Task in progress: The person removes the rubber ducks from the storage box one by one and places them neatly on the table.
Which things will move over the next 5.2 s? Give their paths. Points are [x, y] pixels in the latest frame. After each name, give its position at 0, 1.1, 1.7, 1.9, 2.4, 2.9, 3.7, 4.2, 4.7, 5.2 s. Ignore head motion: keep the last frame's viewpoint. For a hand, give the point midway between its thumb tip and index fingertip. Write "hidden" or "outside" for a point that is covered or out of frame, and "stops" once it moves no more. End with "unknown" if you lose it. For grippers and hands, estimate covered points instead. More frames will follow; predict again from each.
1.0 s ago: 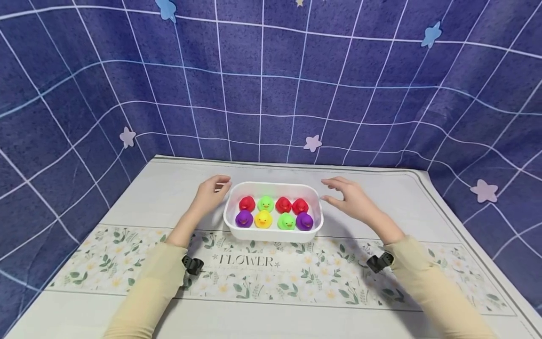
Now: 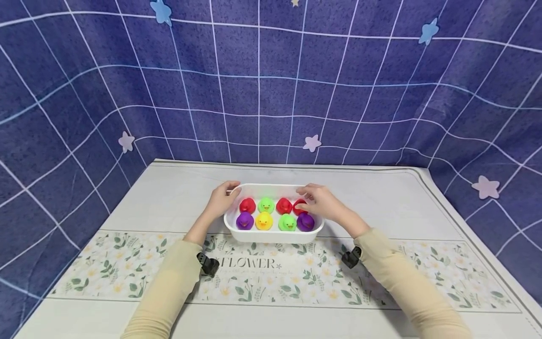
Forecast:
red rubber duck: [300, 207] [300, 206] [301, 202] [303, 197] [313, 189] [323, 192] [329, 202] [328, 205] stops
right hand: [291, 199] [292, 208] [292, 201] [295, 195] [305, 187] [316, 189] [322, 200] [320, 205] [320, 206] [323, 197]

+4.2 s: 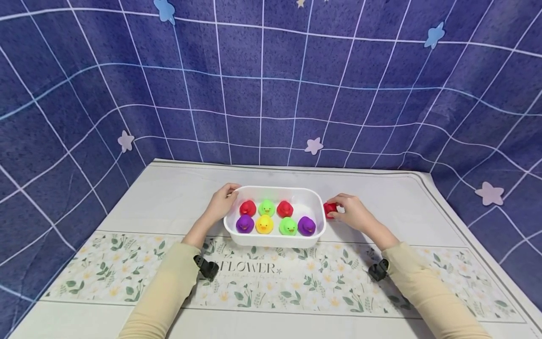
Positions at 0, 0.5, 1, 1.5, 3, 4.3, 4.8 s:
right hand: [322, 208] [321, 210] [324, 201] [312, 194] [280, 203] stops

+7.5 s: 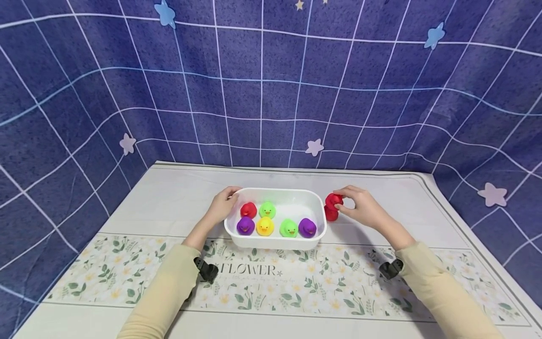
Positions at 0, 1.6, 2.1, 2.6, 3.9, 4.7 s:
red rubber duck: [334, 202] [348, 211] stops
right hand: [329, 199] [344, 209] [344, 212] [343, 206] [299, 200] [279, 201]

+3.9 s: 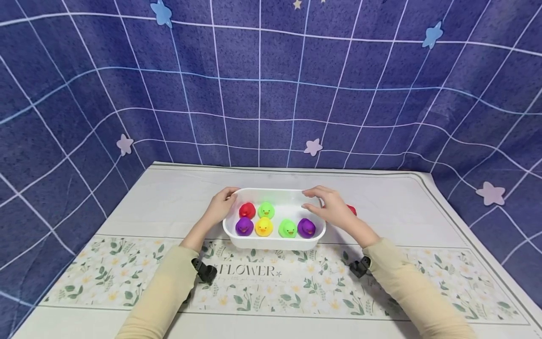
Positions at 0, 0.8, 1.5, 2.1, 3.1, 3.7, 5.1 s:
green rubber duck: [266, 210] [266, 210] [266, 210] [266, 210] [266, 210] [270, 210] [283, 203]
right hand: [298, 200] [278, 201] [263, 204] [259, 208] [260, 211] [262, 209] [277, 201]

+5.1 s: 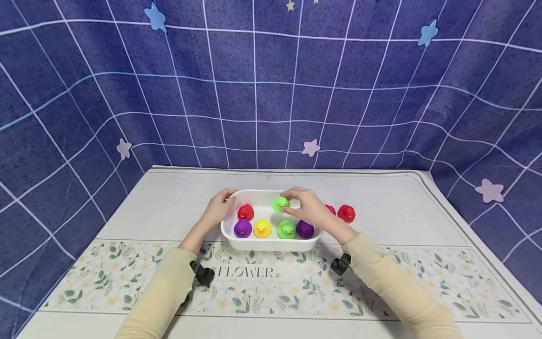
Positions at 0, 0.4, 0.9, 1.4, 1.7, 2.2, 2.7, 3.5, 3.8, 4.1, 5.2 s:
green rubber duck: [281, 204] [289, 204] [301, 204] [315, 201] [320, 200] [328, 202] [337, 207] [349, 206] [353, 206] [358, 206] [365, 214]
right hand: [274, 203] [284, 203] [296, 202] [309, 200] [316, 198] [325, 200] [333, 204] [345, 202] [350, 202] [355, 202] [362, 210]

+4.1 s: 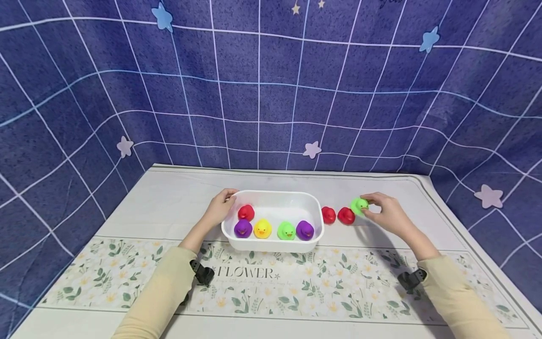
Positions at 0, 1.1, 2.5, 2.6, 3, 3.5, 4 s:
green rubber duck: [359, 207] [365, 216] stops
right hand: [356, 204] [362, 213] [351, 205] [348, 204] [337, 201] [324, 200] [309, 200]

